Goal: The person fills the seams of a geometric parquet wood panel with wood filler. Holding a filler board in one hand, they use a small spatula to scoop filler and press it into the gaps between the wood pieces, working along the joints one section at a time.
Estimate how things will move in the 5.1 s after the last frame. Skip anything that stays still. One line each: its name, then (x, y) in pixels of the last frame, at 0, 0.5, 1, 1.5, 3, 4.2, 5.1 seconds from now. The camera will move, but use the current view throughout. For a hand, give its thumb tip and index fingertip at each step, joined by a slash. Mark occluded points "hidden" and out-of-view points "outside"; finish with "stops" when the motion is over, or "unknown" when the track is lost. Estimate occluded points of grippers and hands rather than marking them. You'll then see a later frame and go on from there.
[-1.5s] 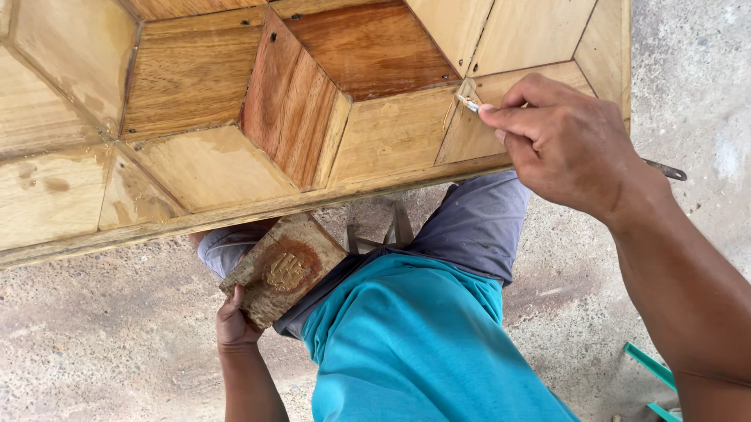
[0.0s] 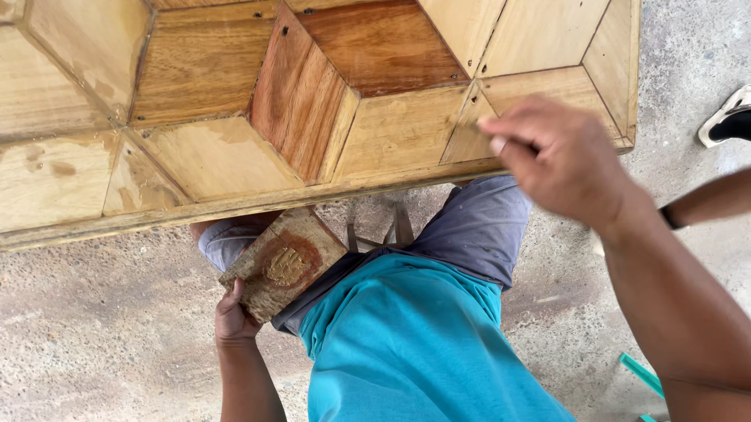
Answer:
small thin metal spatula: (479, 128) (466, 143) (458, 152) (474, 135) (469, 158) (488, 160) (501, 170)
right hand: (497, 141)/(484, 128) (487, 170)/(475, 156) (486, 175)/(471, 164) (490, 160)/(476, 149) (511, 164)/(481, 157) (520, 175)/(502, 171) (492, 210)/(492, 184)

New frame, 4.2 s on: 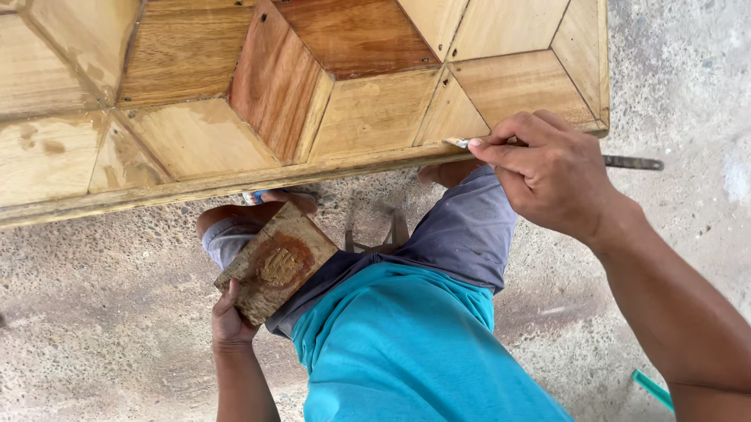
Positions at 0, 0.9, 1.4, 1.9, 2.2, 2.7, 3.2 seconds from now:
wooden board with filler paste: (277, 264) (271, 258) (273, 259) (273, 259) (274, 258) (272, 259) (248, 282)
small thin metal spatula: (464, 143) (475, 152) (412, 174) (403, 173) (413, 164) (401, 175) (474, 164)
left hand: (233, 267)/(254, 252) (225, 252)/(249, 242) (227, 252)/(252, 242) (227, 254)/(252, 245) (226, 256)/(252, 246) (225, 258)/(251, 246) (197, 300)/(215, 272)
right hand: (495, 157)/(478, 153) (467, 191)/(466, 166) (429, 202)/(425, 178) (418, 204)/(415, 181) (418, 199)/(415, 175) (416, 208)/(413, 186) (450, 198)/(447, 178)

